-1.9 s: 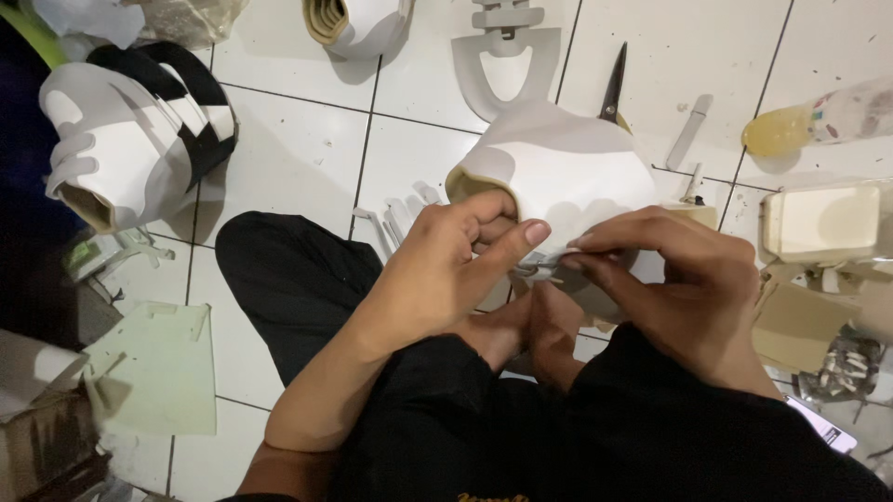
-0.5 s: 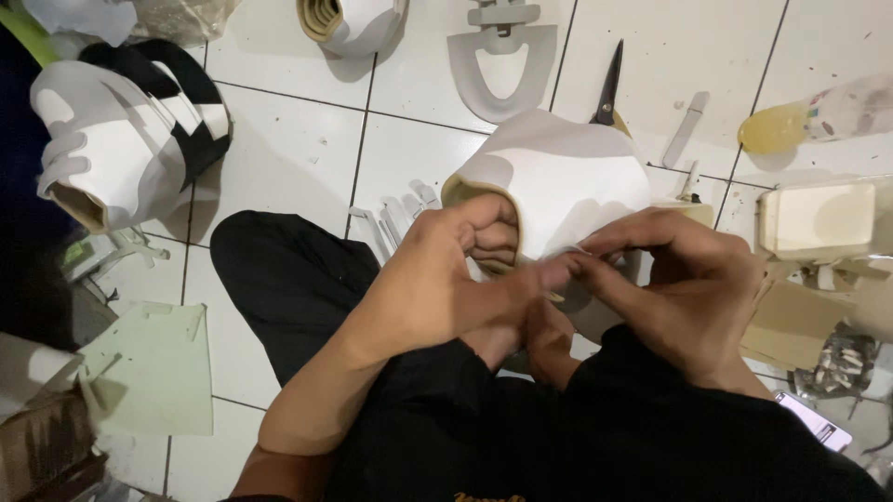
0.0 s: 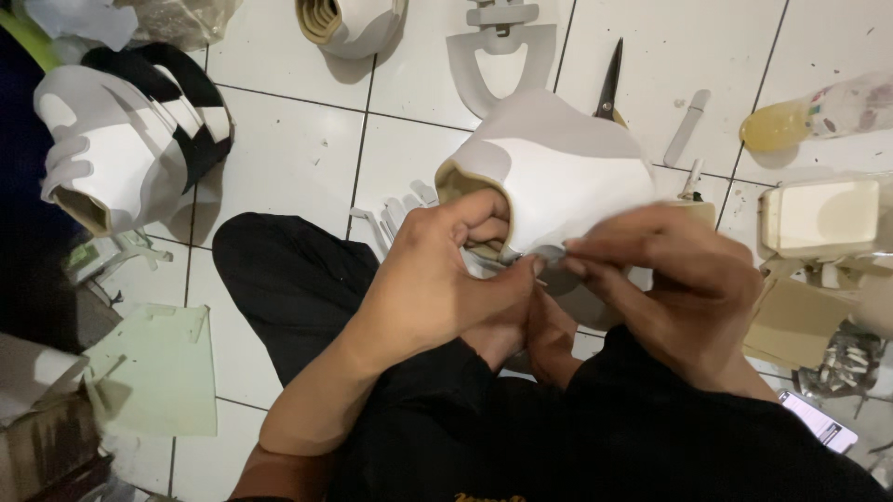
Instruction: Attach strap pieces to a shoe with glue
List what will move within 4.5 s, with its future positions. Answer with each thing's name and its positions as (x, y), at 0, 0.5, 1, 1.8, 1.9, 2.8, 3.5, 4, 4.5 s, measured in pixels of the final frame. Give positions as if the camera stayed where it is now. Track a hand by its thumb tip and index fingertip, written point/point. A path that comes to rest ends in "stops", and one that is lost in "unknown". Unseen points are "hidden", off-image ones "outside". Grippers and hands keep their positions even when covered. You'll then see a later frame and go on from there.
white and grey shoe upper: (551, 188) (562, 235) (570, 251) (540, 241) (537, 242) (539, 243) (530, 252) (554, 221) (509, 250)
left hand: (534, 271)/(507, 268) (532, 272)/(493, 257) (546, 259)/(547, 234) (465, 175)/(527, 174) (487, 180)/(527, 166) (489, 185)/(529, 176) (482, 190)/(516, 181) (549, 252)/(508, 242) (493, 262)/(473, 260)
right hand: (563, 264)/(578, 254) (563, 269)/(617, 131) (588, 233)/(635, 131) (619, 192)/(585, 168) (617, 192)/(584, 172) (631, 196)/(595, 178) (602, 233)/(581, 203) (540, 243)/(556, 198) (499, 272)/(498, 234)

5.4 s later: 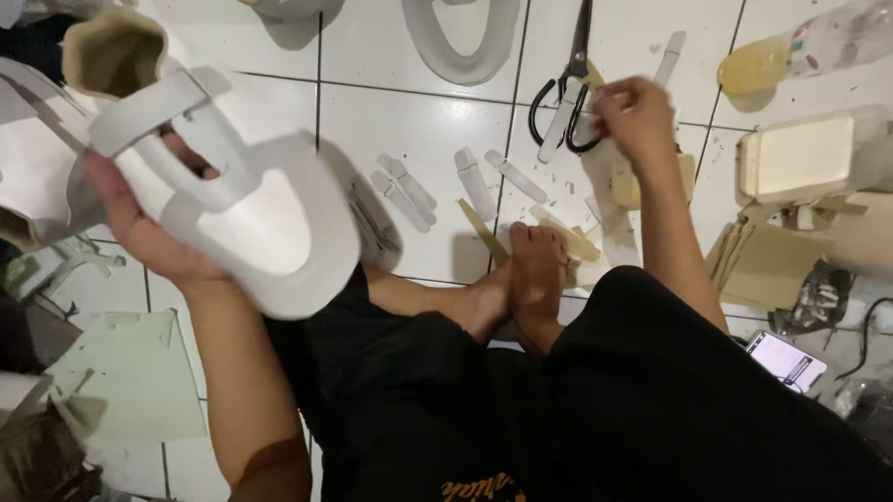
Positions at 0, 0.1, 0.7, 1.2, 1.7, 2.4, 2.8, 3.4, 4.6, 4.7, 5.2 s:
white and grey shoe upper: (216, 174) (212, 187) (305, 181) (326, 182) (385, 188) (326, 182) (395, 204) (340, 175) (403, 171) (419, 178) (441, 191)
grey strap piece: (518, 176) (518, 176) (518, 176) (507, 173) (524, 182) (514, 181) (515, 185) (515, 196) (530, 163) (534, 169) (535, 181)
left hand: (91, 174)/(141, 145) (111, 202)/(170, 145) (224, 195)/(264, 136) (256, 187)/(300, 147) (358, 197)/(410, 158) (258, 197)/(306, 149) (327, 209)/(392, 176) (263, 180)/(308, 141) (362, 178)/(410, 139) (381, 173)/(434, 141) (421, 188)/(450, 149)
right hand: (602, 108)/(603, 102) (564, 132)/(576, 129) (562, 186)/(553, 178) (514, 197)/(527, 184) (521, 201)/(529, 185) (523, 191)/(524, 183) (515, 194)/(533, 191) (505, 177)/(513, 162) (551, 178)/(550, 172) (549, 188)/(560, 185) (549, 196)/(570, 199)

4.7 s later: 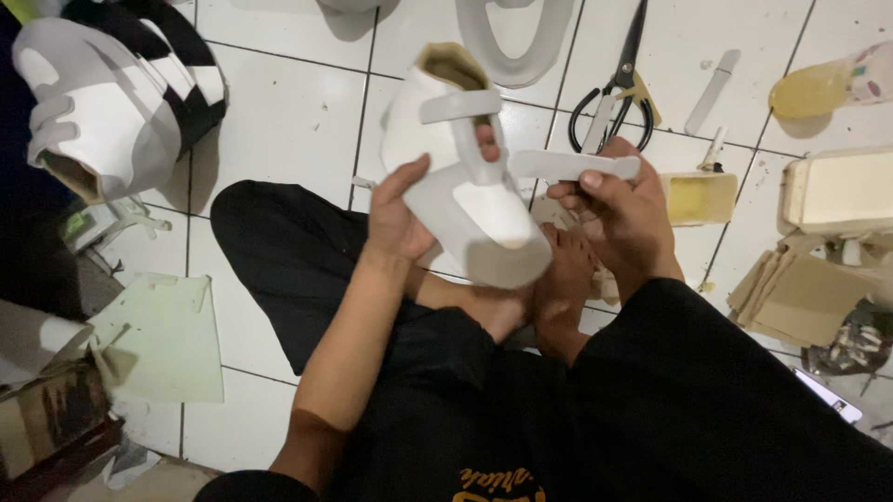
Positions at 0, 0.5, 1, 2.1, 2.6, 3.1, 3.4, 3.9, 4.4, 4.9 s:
white and grey shoe upper: (460, 165) (481, 178) (484, 178) (482, 185) (351, 165) (356, 165) (379, 166) (389, 168) (452, 175) (458, 179)
grey strap piece: (573, 166) (574, 176) (573, 181) (577, 184) (515, 160) (513, 162) (553, 175) (585, 162) (613, 167) (618, 166)
left hand: (425, 156)/(478, 131) (462, 172)/(494, 138) (476, 169)/(486, 136) (466, 175)/(485, 139) (298, 167)/(347, 146) (300, 166)/(347, 144) (336, 165)/(372, 140) (346, 166)/(384, 143) (418, 158)/(467, 142) (427, 160)/(472, 144)
right hand: (587, 185)/(598, 185) (586, 192)/(608, 198) (576, 202)/(604, 207) (586, 199)/(608, 184) (524, 157)/(519, 141) (517, 174)/(510, 161) (553, 196)/(565, 175) (602, 160)/(608, 152) (647, 169)/(663, 167) (655, 171)/(672, 174)

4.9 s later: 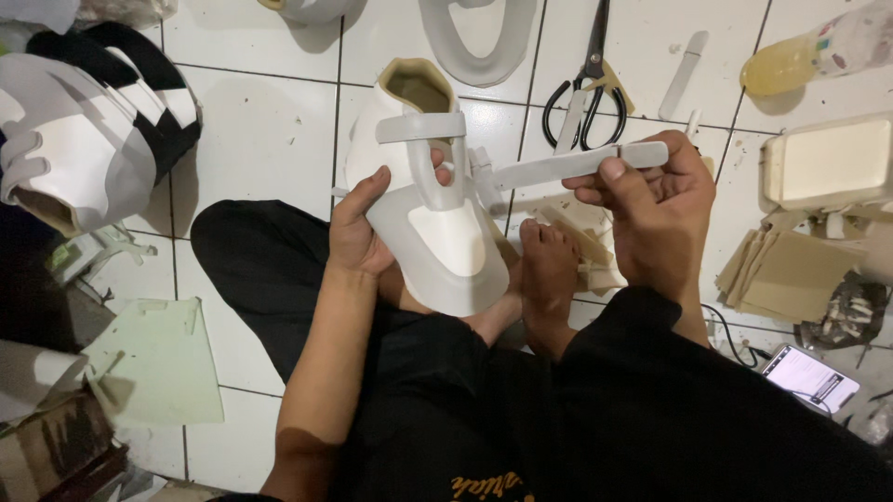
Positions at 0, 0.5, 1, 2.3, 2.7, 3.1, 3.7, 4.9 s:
white and grey shoe upper: (426, 188) (396, 174) (329, 173) (392, 193) (461, 211) (449, 212) (340, 180) (336, 184)
grey strap piece: (579, 165) (587, 150) (532, 192) (543, 186) (553, 241) (573, 194) (551, 174) (539, 176)
left hand: (391, 172)/(438, 152) (344, 166)/(387, 140) (280, 177)/(310, 150) (342, 188)/(397, 166) (432, 208)/(476, 186) (412, 211)/(457, 185) (290, 188)/(328, 161) (294, 195)/(327, 166)
right hand: (614, 168)/(633, 169) (607, 156)/(626, 155) (534, 166)/(553, 172) (554, 193)/(545, 165) (551, 260)/(535, 246) (587, 205)/(585, 176) (546, 160)/(556, 161) (539, 153)/(541, 160)

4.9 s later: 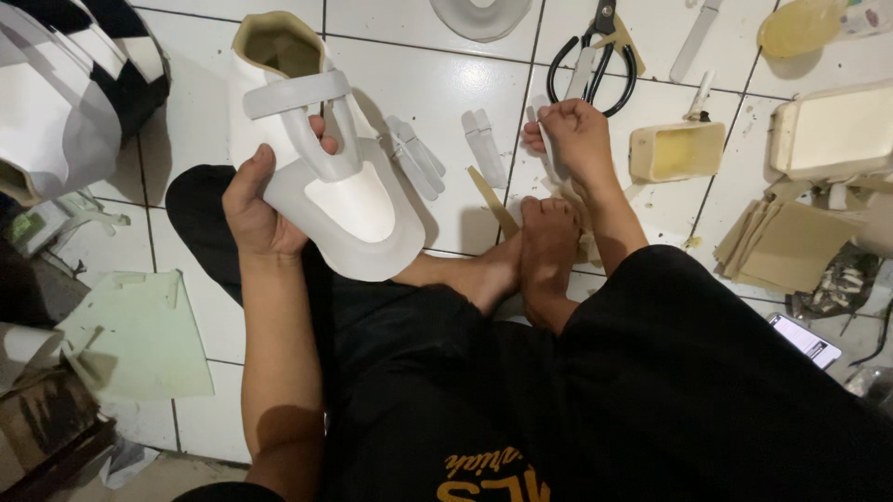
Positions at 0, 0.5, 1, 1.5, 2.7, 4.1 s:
white and grey shoe upper: (324, 146) (340, 154) (343, 159) (366, 159) (464, 178) (329, 154)
grey strap piece: (550, 139) (578, 78) stops
grey strap piece: (484, 148) (484, 148) (487, 149) (535, 144) (538, 172) (538, 171)
left hand: (277, 158)/(314, 126) (292, 154)/(331, 124) (299, 160)/(337, 130) (322, 158)/(365, 130) (456, 174)/(458, 141) (285, 154)/(317, 119)
right hand: (543, 116)/(543, 123) (502, 149)/(517, 137) (485, 153)/(493, 151) (544, 145)/(551, 139) (534, 193)/(524, 158) (531, 136)/(504, 131)

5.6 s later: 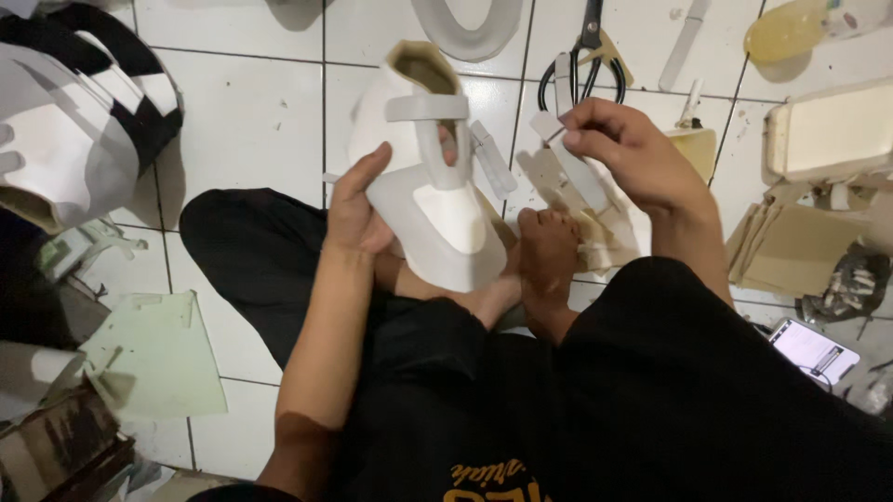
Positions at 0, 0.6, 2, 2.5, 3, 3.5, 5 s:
white and grey shoe upper: (428, 167) (472, 191) (315, 186) (339, 180) (355, 182) (360, 185) (358, 176)
grey strap piece: (569, 160) (568, 184) (552, 104) (568, 117) (603, 111) (626, 113) (506, 146)
left hand: (394, 148)/(437, 132) (447, 185)/(453, 152) (244, 176)/(287, 187) (267, 163)/(329, 120) (287, 165)/(327, 162) (295, 163)/(334, 134) (292, 161)/(331, 149)
right hand: (563, 144)/(559, 140) (587, 187)/(585, 192) (561, 79)/(568, 89) (582, 85)/(579, 98) (628, 52)/(631, 78) (621, 65)/(637, 81) (573, 107)/(579, 93)

